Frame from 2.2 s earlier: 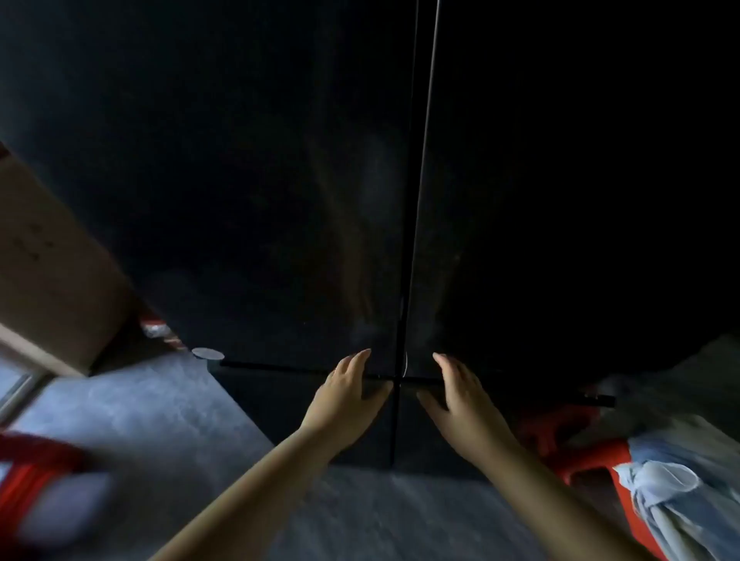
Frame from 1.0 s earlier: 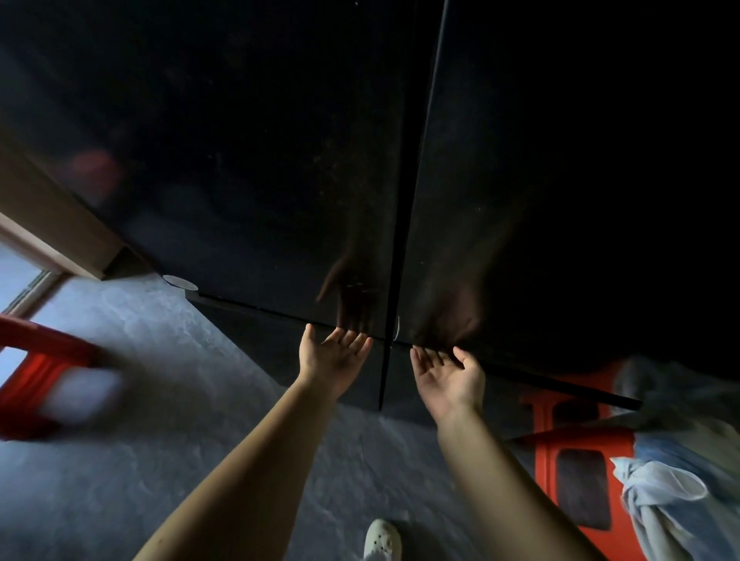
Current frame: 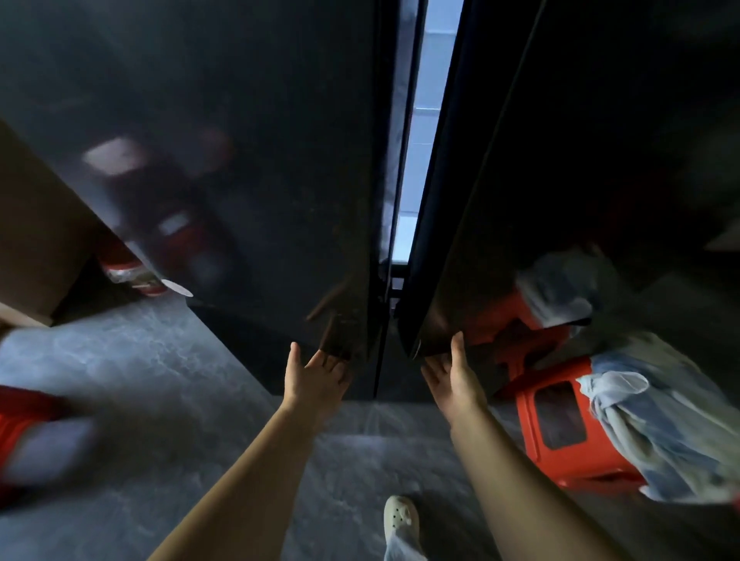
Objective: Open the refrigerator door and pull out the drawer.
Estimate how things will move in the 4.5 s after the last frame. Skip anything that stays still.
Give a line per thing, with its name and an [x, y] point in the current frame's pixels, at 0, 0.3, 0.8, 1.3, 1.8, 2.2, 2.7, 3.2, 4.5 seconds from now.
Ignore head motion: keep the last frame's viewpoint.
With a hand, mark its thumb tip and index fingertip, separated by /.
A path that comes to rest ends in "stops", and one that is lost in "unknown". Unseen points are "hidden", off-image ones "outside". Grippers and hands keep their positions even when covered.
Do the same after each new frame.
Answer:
black refrigerator door: [231, 150] [214, 179] [197, 224] [60, 258] outside outside outside outside [83, 231]
black refrigerator door: [578, 174] [587, 201] outside stops
left hand: [300, 345]/[339, 343] [260, 394]/[304, 390] [161, 489]/[217, 476] outside/[119, 539] [116, 558]/[65, 495] [28, 551]/outside outside outside [647, 432]/[698, 352]
right hand: [454, 332]/[436, 339] [444, 419]/[411, 418] [262, 437]/[255, 401] [188, 488]/[175, 443] [144, 491]/[105, 447] [78, 503]/[1, 467] outside outside [689, 443]/outside

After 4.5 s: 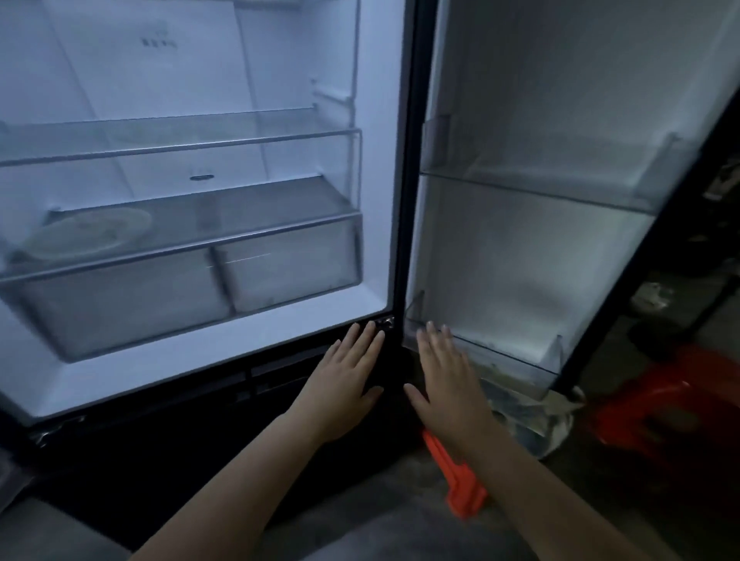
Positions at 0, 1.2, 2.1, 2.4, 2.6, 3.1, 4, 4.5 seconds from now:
black refrigerator door: [555, 185] [517, 223] [436, 310] stops
clear-front refrigerator drawer: [289, 266] [289, 266] [289, 266] [289, 266] [289, 266] [289, 266] [309, 268] [306, 264]
left hand: [383, 382]/[381, 326] [457, 362]/[473, 331] [243, 302]/[228, 260] [195, 278]/[183, 244] [191, 269]/[182, 237] [197, 274]/[187, 242] [147, 276]/[179, 276] [146, 278]/[179, 276]
right hand: [404, 378]/[421, 324] [489, 402]/[511, 354] [298, 322]/[295, 278] [246, 271]/[242, 233] [237, 261]/[233, 226] [237, 270]/[231, 233] [258, 247]/[253, 247] [260, 252]/[255, 252]

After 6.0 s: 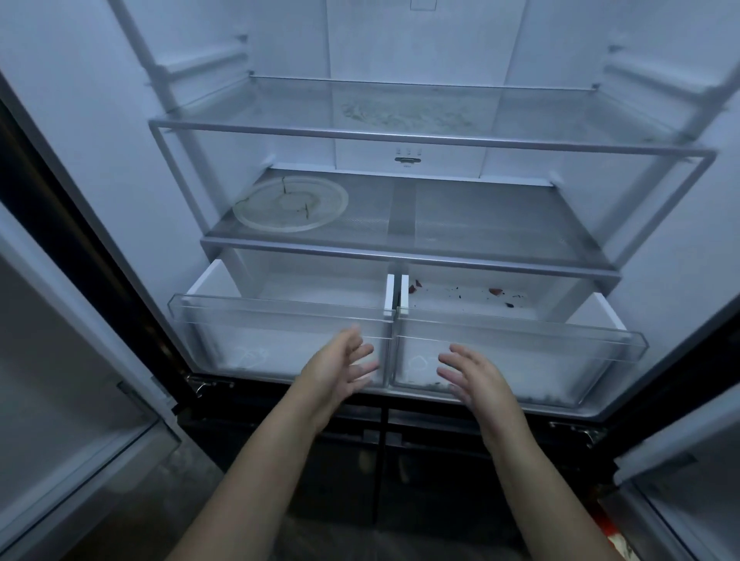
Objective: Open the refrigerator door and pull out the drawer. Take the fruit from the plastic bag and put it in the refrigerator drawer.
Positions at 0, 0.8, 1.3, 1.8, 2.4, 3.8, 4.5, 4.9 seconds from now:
clear-front refrigerator drawer: [289, 324] [288, 324] [282, 341] [277, 343] [278, 338] [282, 320] [282, 320] hidden
clear-front refrigerator drawer: [509, 345] [510, 343] [515, 360] [515, 372] [511, 366] [507, 361] hidden hidden
left hand: [354, 325]/[364, 330] [376, 331]/[375, 307] [372, 356]/[370, 331] [365, 365]/[363, 340] [342, 353]/[319, 339] [290, 426]/[263, 397] unknown
right hand: [452, 350]/[448, 341] [445, 334]/[439, 313] [449, 354]/[443, 334] [449, 371]/[441, 351] [450, 366]/[468, 351] [334, 402]/[323, 367] outside unknown

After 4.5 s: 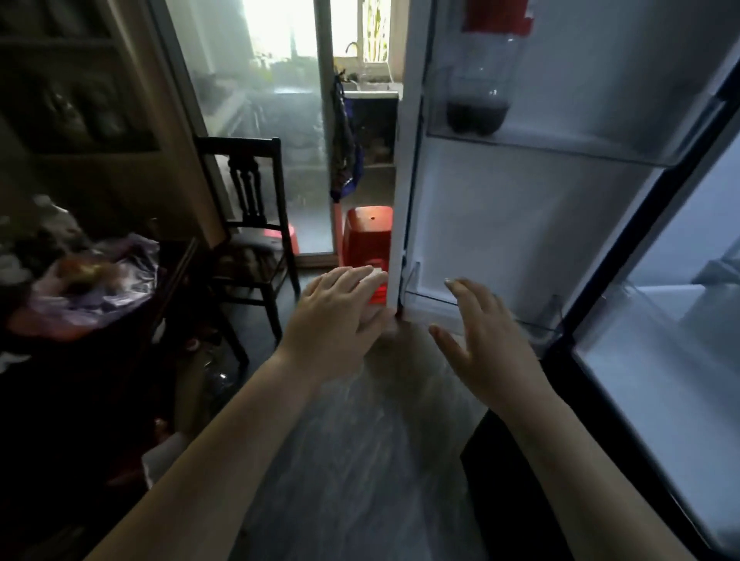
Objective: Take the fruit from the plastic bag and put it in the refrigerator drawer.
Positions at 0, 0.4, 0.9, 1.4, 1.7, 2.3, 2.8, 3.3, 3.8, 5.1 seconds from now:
purple plastic bag: [95, 287] [95, 287] [95, 287] [95, 287] [95, 287] [95, 287] [91, 281] [91, 276] [96, 264] [83, 249]
left hand: [391, 309]/[382, 277] [175, 280]/[177, 247] [12, 306]/[10, 288] [43, 280]/[30, 275] [106, 256]/[87, 252] [103, 275]/[81, 272] [103, 292]/[93, 284] [103, 302]/[97, 289] [133, 291]/[128, 285] [108, 300]/[81, 292]
right hand: [428, 325]/[447, 275] [214, 292]/[229, 240] [68, 306]/[72, 266] [78, 279]/[75, 252] [122, 254]/[114, 236] [118, 272]/[108, 263] [122, 281]/[104, 277] [126, 277]/[112, 277] [143, 268]/[142, 273] [120, 290]/[105, 280]

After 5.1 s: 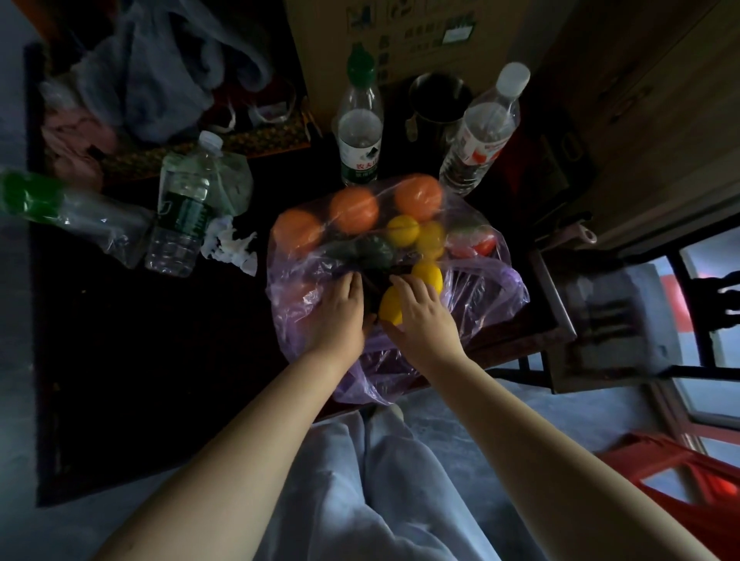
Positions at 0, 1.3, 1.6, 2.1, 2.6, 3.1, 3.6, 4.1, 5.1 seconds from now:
green lime: [361, 298] [486, 335] [600, 551] hidden hidden hidden hidden hidden hidden
yellow lemon: [392, 307] [566, 373] outside hidden hidden hidden hidden hidden hidden
left hand: [359, 311]/[355, 266] [472, 369]/[561, 294] [528, 560]/outside unknown
right hand: [382, 319]/[396, 277] [527, 389]/[590, 312] outside unknown

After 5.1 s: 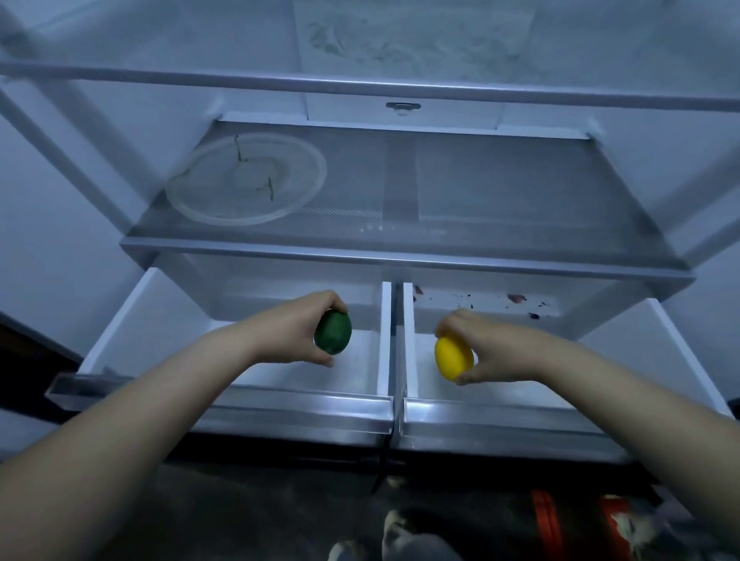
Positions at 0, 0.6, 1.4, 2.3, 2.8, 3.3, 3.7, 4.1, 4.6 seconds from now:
green lime: [333, 331] [347, 346] [339, 362] [339, 362] hidden hidden hidden hidden hidden
yellow lemon: [453, 356] [436, 353] [435, 361] [435, 361] hidden hidden hidden hidden hidden
left hand: [335, 363]/[345, 314] [346, 377]/[357, 325] [349, 356]/[348, 308] [107, 379]/[91, 305] unknown
right hand: [455, 379]/[437, 332] [439, 380]/[422, 331] [426, 334]/[417, 297] [193, 341]/[186, 250] unknown

